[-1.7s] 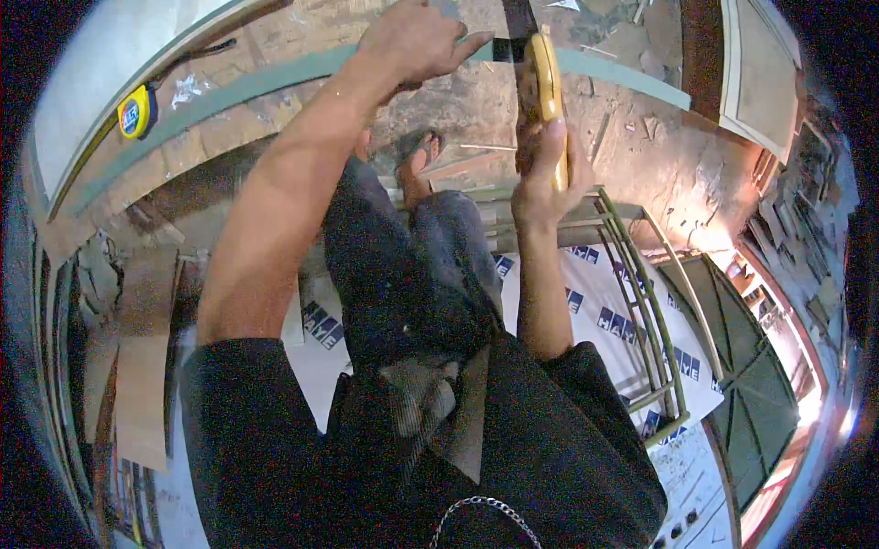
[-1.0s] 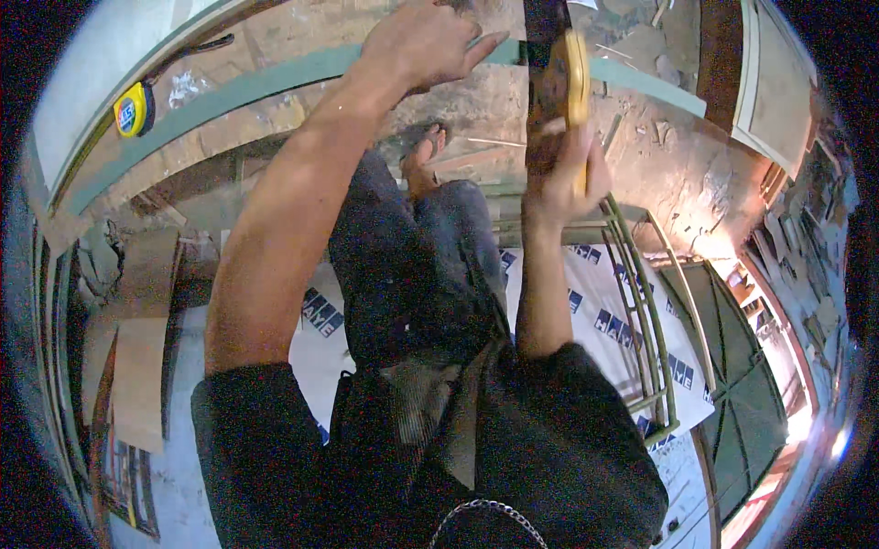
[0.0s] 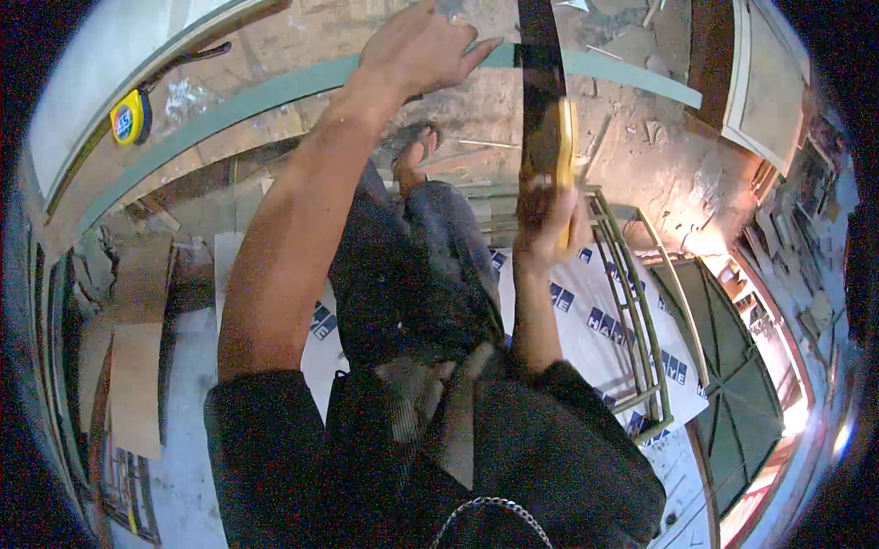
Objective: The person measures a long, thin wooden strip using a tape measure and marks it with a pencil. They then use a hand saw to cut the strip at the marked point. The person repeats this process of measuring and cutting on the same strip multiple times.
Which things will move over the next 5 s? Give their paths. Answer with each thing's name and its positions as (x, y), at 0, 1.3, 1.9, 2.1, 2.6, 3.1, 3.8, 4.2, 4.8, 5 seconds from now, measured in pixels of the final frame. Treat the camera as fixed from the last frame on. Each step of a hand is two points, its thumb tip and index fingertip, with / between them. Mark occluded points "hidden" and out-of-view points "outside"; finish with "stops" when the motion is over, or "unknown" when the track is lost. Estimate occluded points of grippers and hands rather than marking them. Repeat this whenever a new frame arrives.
hand saw with yellow handle: (551, 117) (563, 66) (555, 120) (563, 45) (555, 85) (563, 122) (561, 66) (557, 78) (562, 79) (566, 56)
left hand: (492, 48)/(444, 54) (493, 44)/(446, 51) (490, 40)/(445, 54) (495, 40)/(451, 52) (490, 37)/(446, 51) (494, 36)/(452, 45) stops
right hand: (571, 178)/(544, 189) (586, 131)/(556, 131) (584, 164)/(556, 156) (585, 99)/(554, 107) (585, 149)/(555, 151) (593, 183)/(563, 180) (597, 129)/(563, 134) (581, 132)/(560, 140) (606, 131)/(570, 140) (604, 109)/(572, 108)

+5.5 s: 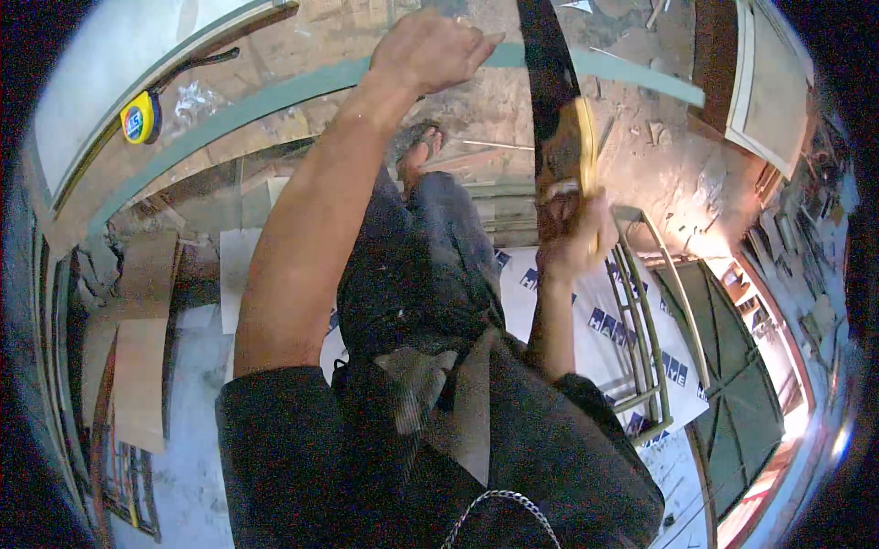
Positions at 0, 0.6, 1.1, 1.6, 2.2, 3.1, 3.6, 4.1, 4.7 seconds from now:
hand saw with yellow handle: (564, 117) (572, 53) (565, 64) (559, 104) (567, 62) (564, 71) (561, 121) (560, 79) (560, 69)
long green wooden strip: (288, 91) (289, 78) (295, 75) (290, 79) (301, 72) (293, 67) (289, 76) stops
left hand: (493, 38)/(451, 50) (495, 38)/(454, 44) (501, 30)/(462, 42) (503, 37)/(464, 44) (502, 30)/(460, 43) (496, 29)/(450, 45) (497, 31)/(456, 49) (495, 34)/(456, 48) (498, 33)/(468, 45)
right hand: (605, 179)/(567, 169) (601, 106)/(569, 110) (597, 113)/(563, 118) (592, 155)/(557, 159) (588, 107)/(558, 116) (584, 123)/(560, 128) (591, 170)/(558, 174) (594, 118)/(565, 118) (591, 133)/(561, 131)

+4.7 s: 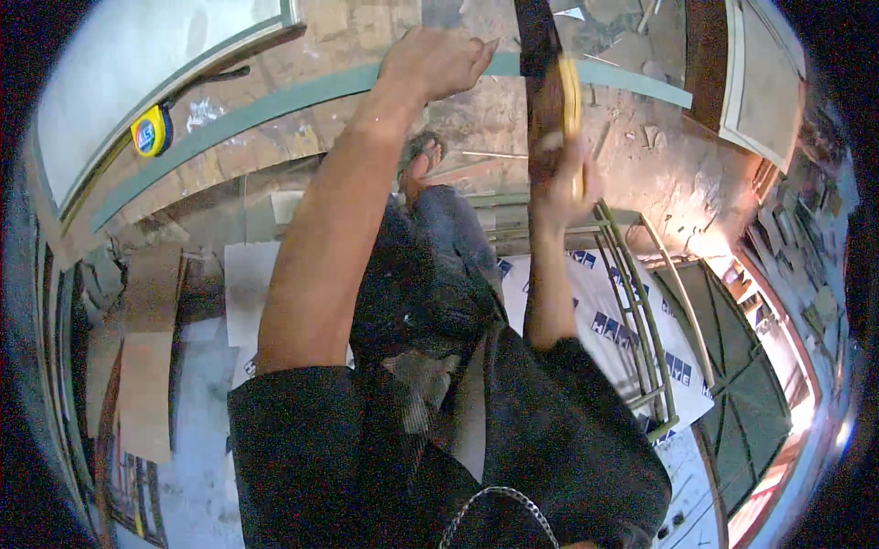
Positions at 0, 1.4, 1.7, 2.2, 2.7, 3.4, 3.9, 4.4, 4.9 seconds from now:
hand saw with yellow handle: (552, 82) (548, 85) (556, 135) (554, 61) (557, 64) (609, 177) (524, 274) (540, 255) (549, 241)
long green wooden strip: (295, 97) (296, 100) (298, 92) (298, 91) (301, 92) (294, 94) (322, 70) hidden hidden
short green wooden strip: hidden hidden hidden hidden (605, 74) (605, 74) (605, 74) (605, 74) (511, 0)
left hand: (492, 50)/(464, 62) (492, 43)/(463, 50) (487, 40)/(447, 56) (497, 42)/(461, 53) (487, 39)/(459, 48) (490, 39)/(455, 41) (556, 83)/(533, 47) (412, 58)/(396, 56) (423, 32)/(414, 25)
right hand: (583, 142)/(555, 141) (572, 136)/(552, 146) (576, 184)/(555, 181) (579, 120)/(554, 120) (577, 117)/(554, 132) (604, 222)/(588, 223) (521, 288)/(515, 297) (545, 279)/(537, 288) (559, 257)/(554, 267)

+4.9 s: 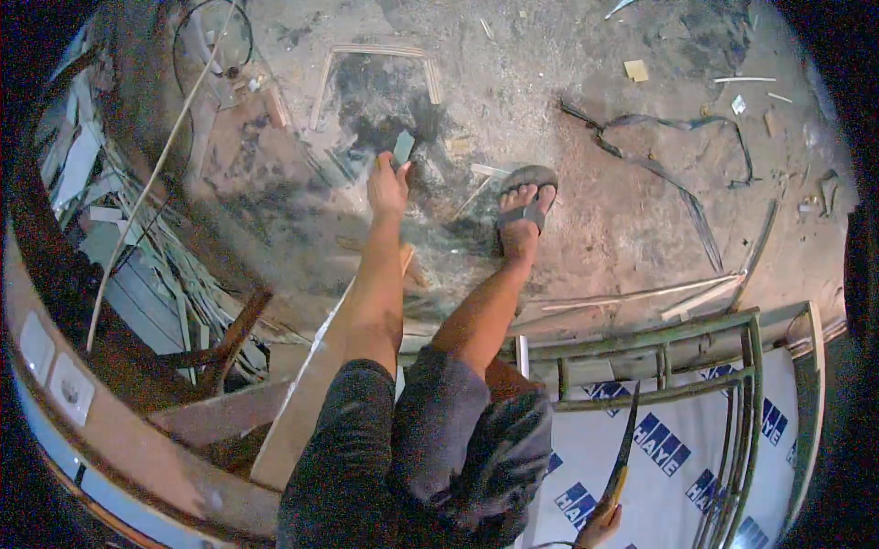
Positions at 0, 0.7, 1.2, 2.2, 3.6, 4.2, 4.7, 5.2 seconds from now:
hand saw with yellow handle: (621, 464) (592, 514) (656, 534) outside (181, 502) (199, 452) (200, 394) (196, 415)
short green wooden strip: (401, 150) hidden outside (126, 370) stops
left hand: (410, 161)/(393, 154) outside (217, 525)/(212, 510) (199, 466)/(191, 454) (204, 494)/(203, 476) (212, 446)/(215, 439) (215, 395)/(219, 388) (209, 415)/(208, 405)
right hand: (607, 503)/(606, 501) (605, 505)/(608, 491) (655, 480)/(666, 465) outside (173, 484)/(184, 481) (202, 469)/(186, 458) (213, 457)/(193, 443) (210, 449)/(193, 439)

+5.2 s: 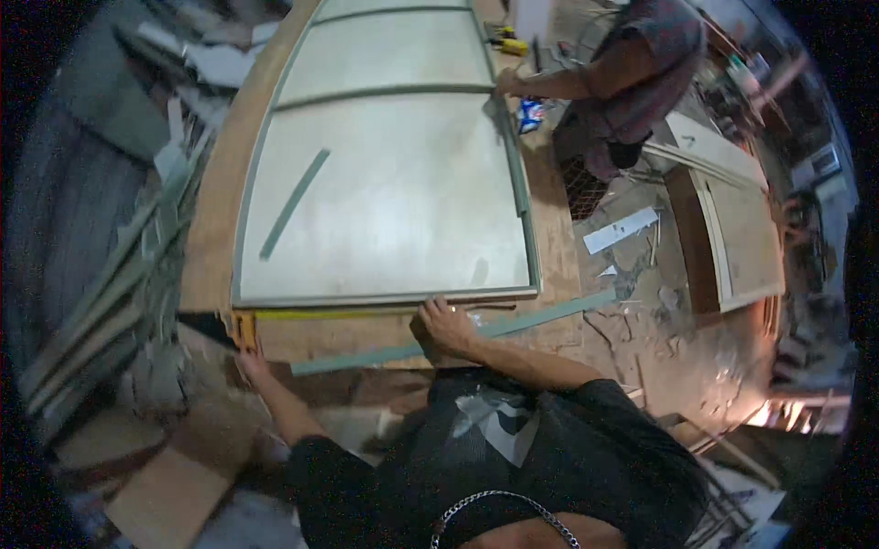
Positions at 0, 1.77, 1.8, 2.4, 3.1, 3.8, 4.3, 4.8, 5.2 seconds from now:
hand saw with yellow handle: (224, 328) (263, 323) (268, 321) stops
yellow and blue tape measure: (445, 313) (559, 369) (561, 371) (587, 383) (605, 392) (593, 367) (562, 349) (534, 333) (476, 335)
left hand: (233, 346)/(236, 339) (276, 337)/(282, 335) (278, 338)/(283, 336) (454, 312)/(433, 299) (583, 358)/(576, 355) (376, 335)/(371, 333) (350, 358)/(347, 355) (329, 373)/(326, 371) (289, 364)/(286, 365)
right hand: (427, 326)/(419, 305) (568, 357)/(560, 353) (568, 357)/(560, 353) (592, 377)/(584, 372) (602, 390)/(594, 385) (586, 370)/(583, 368) (559, 349)/(565, 346) (530, 338)/(533, 329) (478, 343)/(478, 324)

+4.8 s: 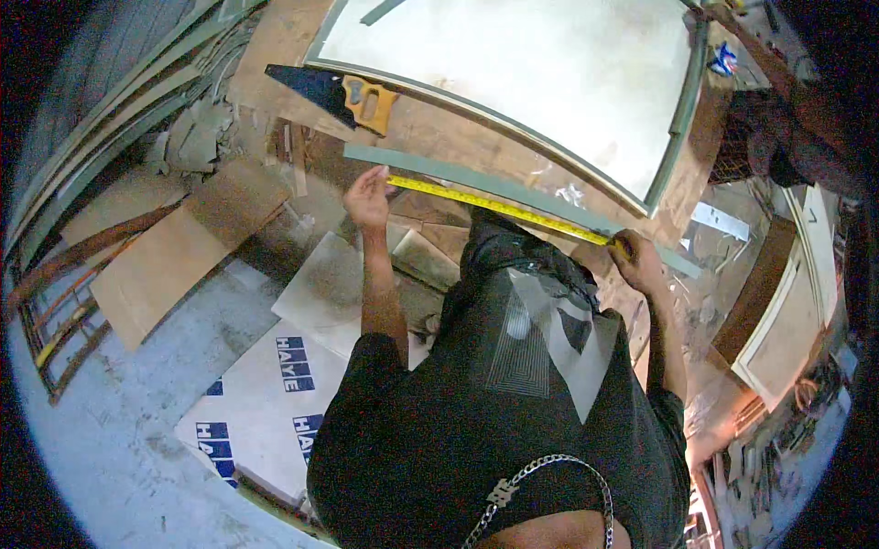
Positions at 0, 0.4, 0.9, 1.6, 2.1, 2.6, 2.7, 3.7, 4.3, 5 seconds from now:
long green wooden strip: (522, 195) (522, 195) (520, 202) (562, 220) (565, 215) (560, 206) (557, 200) (561, 210) stops
yellow and blue tape measure: (621, 247) (564, 209) (560, 208) (612, 246) (604, 237) (605, 235) (604, 234) (617, 250) stops
left hand: (382, 171)/(377, 168) (339, 148)/(335, 147) (349, 151)/(344, 149) (404, 143)/(395, 144) (447, 164)/(422, 155) (401, 149)/(372, 137) (389, 148)/(374, 137) (403, 151)/(397, 146) stops
right hand: (611, 248)/(617, 240) (560, 218)/(569, 199) (559, 216)/(567, 199) (604, 248)/(607, 240) (598, 246)/(610, 236) (607, 248)/(611, 230) (609, 247)/(611, 229) (617, 257)/(619, 240) (615, 260)/(624, 235) (612, 246)/(631, 221)

